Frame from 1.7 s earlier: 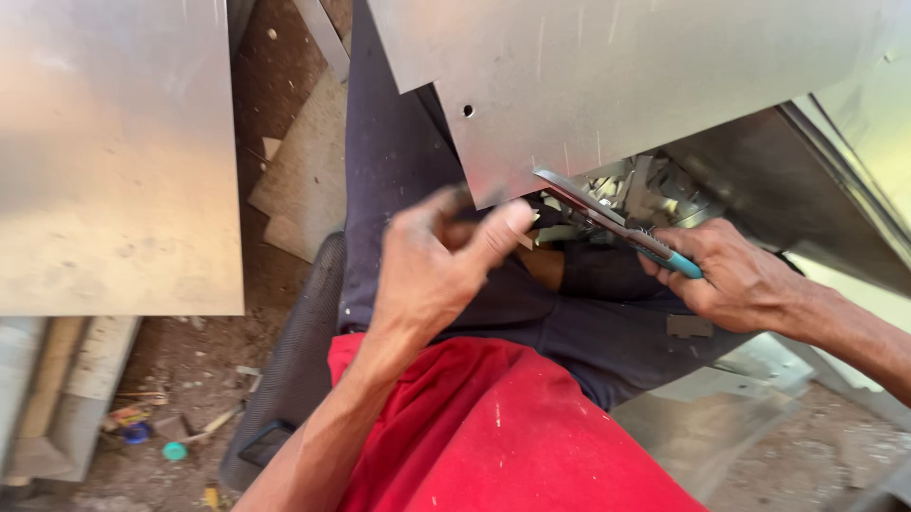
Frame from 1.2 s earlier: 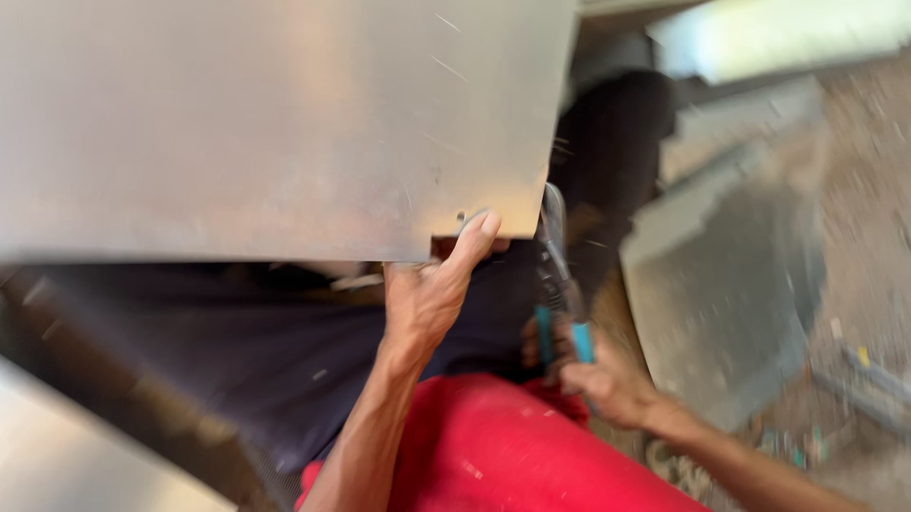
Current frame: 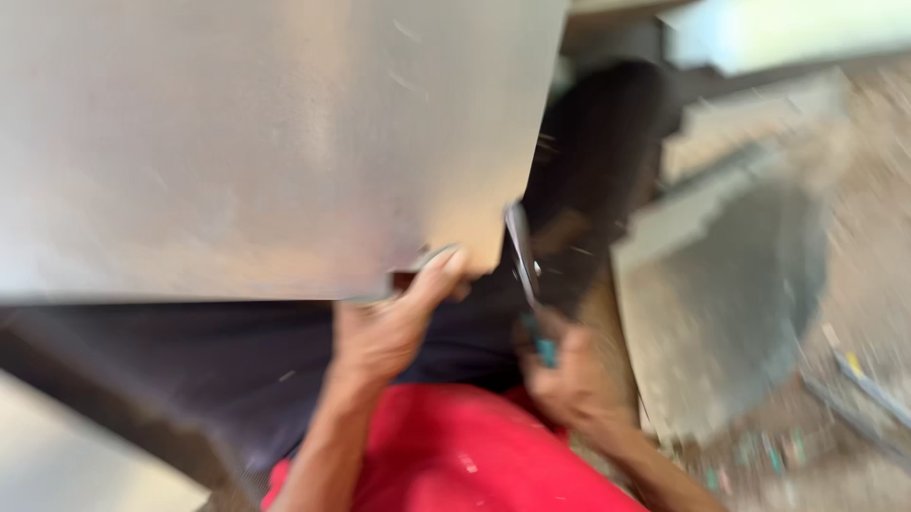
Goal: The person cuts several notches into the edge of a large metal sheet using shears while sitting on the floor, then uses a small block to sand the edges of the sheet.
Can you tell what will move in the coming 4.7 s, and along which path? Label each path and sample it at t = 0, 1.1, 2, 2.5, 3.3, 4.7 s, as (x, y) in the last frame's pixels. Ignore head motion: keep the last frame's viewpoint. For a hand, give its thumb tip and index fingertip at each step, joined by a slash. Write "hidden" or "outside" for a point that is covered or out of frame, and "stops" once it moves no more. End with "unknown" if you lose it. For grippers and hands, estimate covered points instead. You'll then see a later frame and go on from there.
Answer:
teal-handled metal shears: (532, 292) (388, 249) (400, 247) (382, 310) (380, 314) (478, 376)
large notched metal sheet: (285, 142) (98, 208) (114, 211) (129, 213) (167, 217) (175, 90)
left hand: (450, 262)/(443, 258) (201, 281)/(201, 267) (199, 283)/(210, 274) (213, 282)/(222, 273) (216, 311)/(216, 297) (99, 237)/(125, 263)
right hand: (530, 351)/(523, 337) (453, 319)/(430, 285) (477, 292)/(455, 268) (426, 387)/(403, 354) (432, 369)/(411, 347) (543, 272)/(538, 221)

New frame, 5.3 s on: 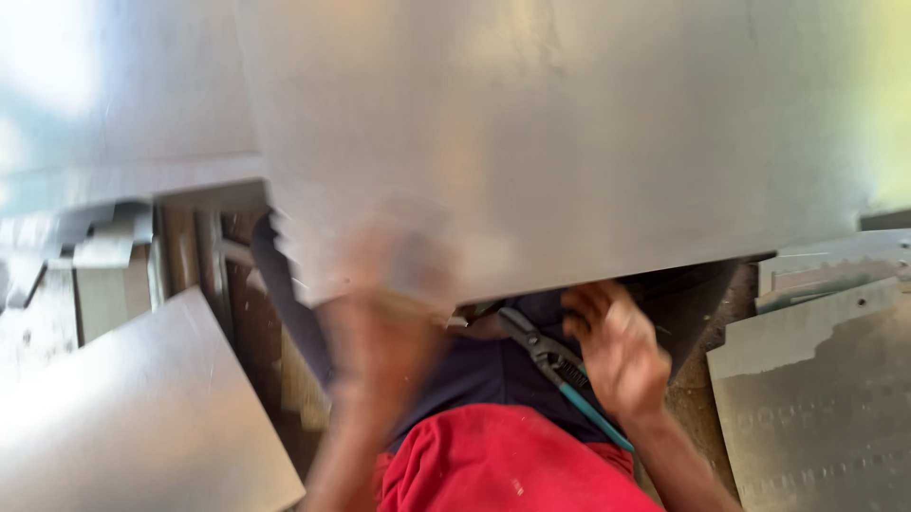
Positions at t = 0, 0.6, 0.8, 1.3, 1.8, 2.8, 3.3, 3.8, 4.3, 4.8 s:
large notched metal sheet: (555, 135) (597, 124) (712, 105) (859, 88) (861, 195) stops
large metal sheet with embossed ring: (121, 85) (121, 85) (121, 85) (121, 85) (121, 85) (478, 56) (447, 100) (443, 113) (452, 121) (451, 124)
small flat dark block: (597, 293) (597, 293) (597, 293) (597, 293) (597, 293) (597, 293) (620, 304) (759, 272) (814, 292) (726, 295)
left hand: (457, 285)/(425, 273) (459, 326)/(454, 334) (558, 256)/(539, 281) (698, 269)/(702, 259) (491, 303)/(517, 249) (490, 259)/(537, 213) (596, 267)/(677, 210) (590, 230)/(689, 208) (604, 238)/(697, 208) (607, 242)/(700, 211)
right hand: (607, 313)/(592, 295) (727, 359)/(715, 363) (743, 329)/(736, 319) (846, 215)/(848, 210) (885, 196)/(877, 196) (875, 124)/(890, 136) (625, 313)/(632, 286) (753, 287)/(762, 277) (800, 286)/(797, 279) (706, 281)/(709, 275)

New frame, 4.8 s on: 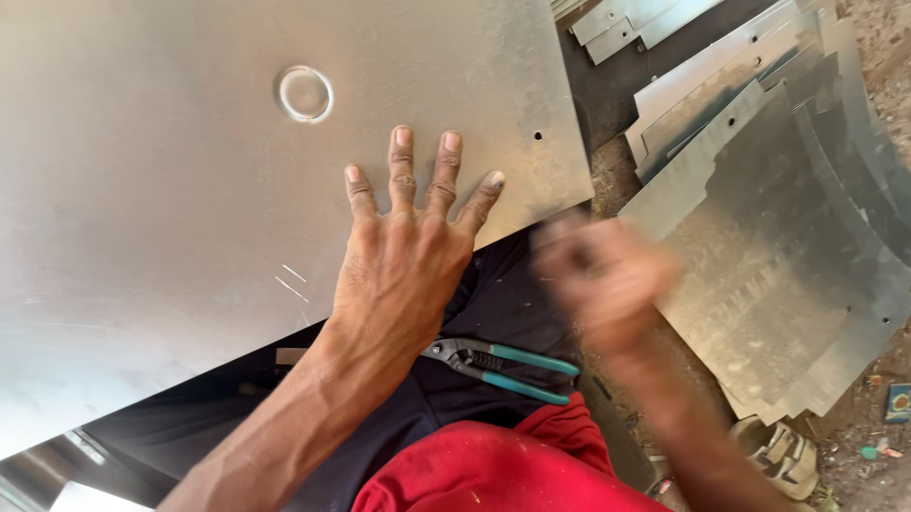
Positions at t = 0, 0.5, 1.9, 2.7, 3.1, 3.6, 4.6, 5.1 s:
teal-handled metal shears: (491, 364) (491, 364) (452, 336) (538, 329) (536, 314) (529, 306) (592, 284) (590, 276)
large metal sheet with embossed ring: (253, 168) (277, 156) (297, 279) (292, 252) (322, 263) (324, 277) (295, 226) (261, 245)
small flat dark block: (567, 245) (580, 252) (570, 217) stops
left hand: (428, 256)/(493, 175) (510, 293)/(516, 257) (331, 417)/(342, 408) (439, 285)/(446, 275) (466, 261)/(468, 256) (466, 278)/(464, 274) (520, 195)/(490, 166) (466, 254)/(448, 234)
right hand: (535, 248)/(539, 236) (542, 284)/(553, 252) (514, 368)/(480, 342) (565, 423)/(517, 375) (549, 392)/(517, 360) (532, 373)/(509, 357) (592, 359)/(582, 349) (596, 347)/(582, 337)

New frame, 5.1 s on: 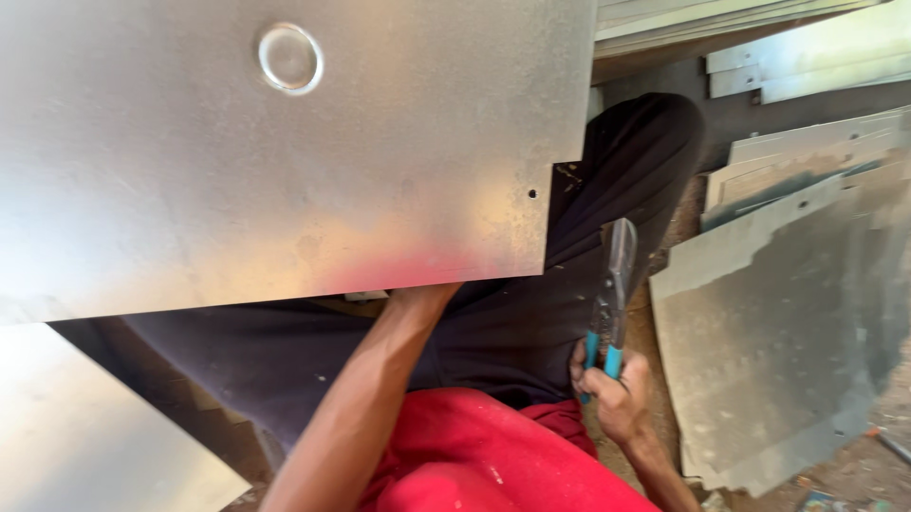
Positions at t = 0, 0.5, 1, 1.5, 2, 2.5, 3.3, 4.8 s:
teal-handled metal shears: (609, 306) (618, 279) (593, 253) (580, 299) (532, 284) (513, 280) (572, 298) (545, 284)
large metal sheet with embossed ring: (285, 149) (311, 100) (386, 117) (323, 155) (301, 231) (295, 224) (257, 206) (272, 196)
left hand: (503, 240)/(490, 212) (460, 208)/(464, 207) (590, 179)/(590, 169) (519, 208)/(519, 205) (390, 309)/(367, 283) (381, 318)/(364, 286) (429, 253)/(443, 237) (353, 261)/(406, 255)
right hand: (590, 376)/(579, 362) (591, 362)/(566, 328) (558, 342)/(539, 315) (576, 391)/(547, 355) (592, 341)/(540, 301) (551, 317)/(547, 304) (587, 384)/(555, 346) (588, 356)/(555, 326)

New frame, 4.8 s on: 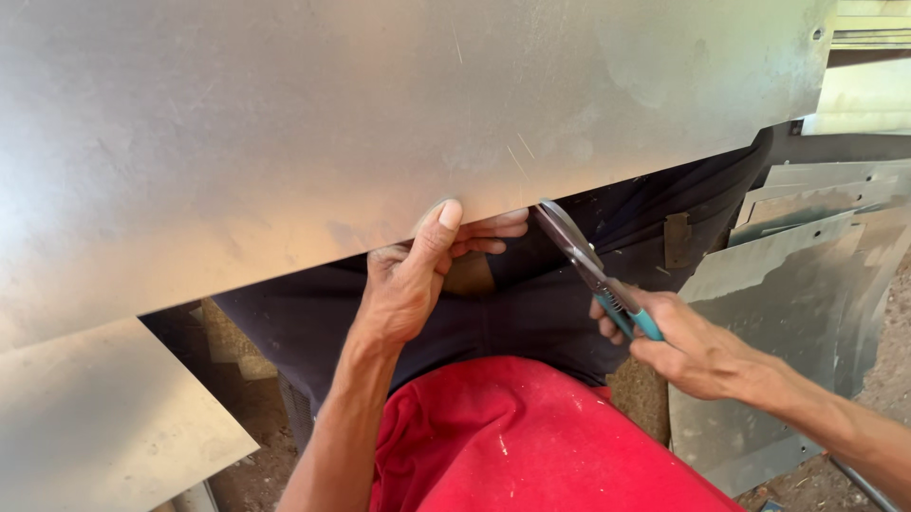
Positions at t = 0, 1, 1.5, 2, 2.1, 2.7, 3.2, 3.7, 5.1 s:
teal-handled metal shears: (595, 273) (656, 266) (635, 283) (645, 239) (661, 243) (637, 237) (426, 323) (283, 334) (508, 231)
large metal sheet with embossed ring: (370, 114) (355, 116) (306, 103) (334, 84) (336, 90) (343, 92) (194, 170) (161, 221) (243, 194)
left hand: (448, 205)/(493, 212) (576, 199)/(587, 193) (590, 166)/(580, 181) (588, 167)/(579, 149) (590, 171)/(580, 150) (584, 207)/(561, 159) (59, 324)/(94, 321) (198, 298)/(211, 282) (465, 202)/(468, 190)
right hand: (632, 349)/(595, 316) (551, 364)/(538, 330) (641, 342)/(639, 330) (630, 307)/(614, 291) (635, 304)/(619, 287) (625, 298)/(608, 279) (507, 311)/(496, 303) (455, 358)/(422, 324) (534, 302)/(528, 285)

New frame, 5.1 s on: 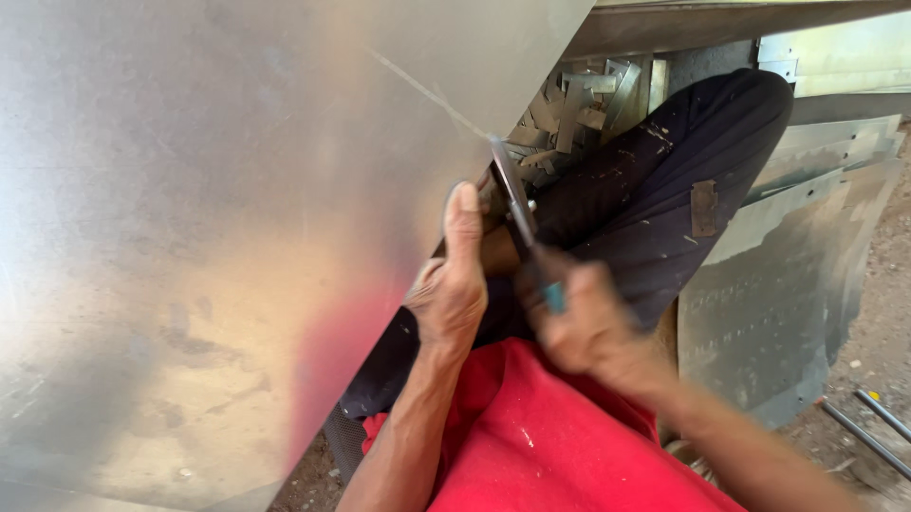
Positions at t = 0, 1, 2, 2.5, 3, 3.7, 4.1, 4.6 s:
teal-handled metal shears: (524, 228) (600, 302) (600, 302) (600, 302) (600, 302) (580, 306) (724, 352) (783, 279)
large metal sheet with embossed ring: (228, 213) (239, 193) (300, 112) (302, 100) (358, 93) (416, 85) (416, 85) (442, 84)
small flat dark block: (703, 208) (684, 199) (657, 157) (673, 206) (687, 249) stops
left hand: (465, 199)/(466, 186) (285, 376)/(281, 385) (496, 220)/(500, 238) (493, 208)/(497, 229) (416, 206)/(425, 241) (512, 262)/(461, 236) (689, 316)/(668, 278) (649, 179)/(642, 178)
right hand: (545, 294)/(535, 277) (670, 210)/(713, 200) (678, 168)/(647, 144) (587, 316)/(570, 312) (611, 325)/(640, 314) (534, 336)/(558, 317) (640, 413)/(623, 394) (651, 394)/(610, 339)

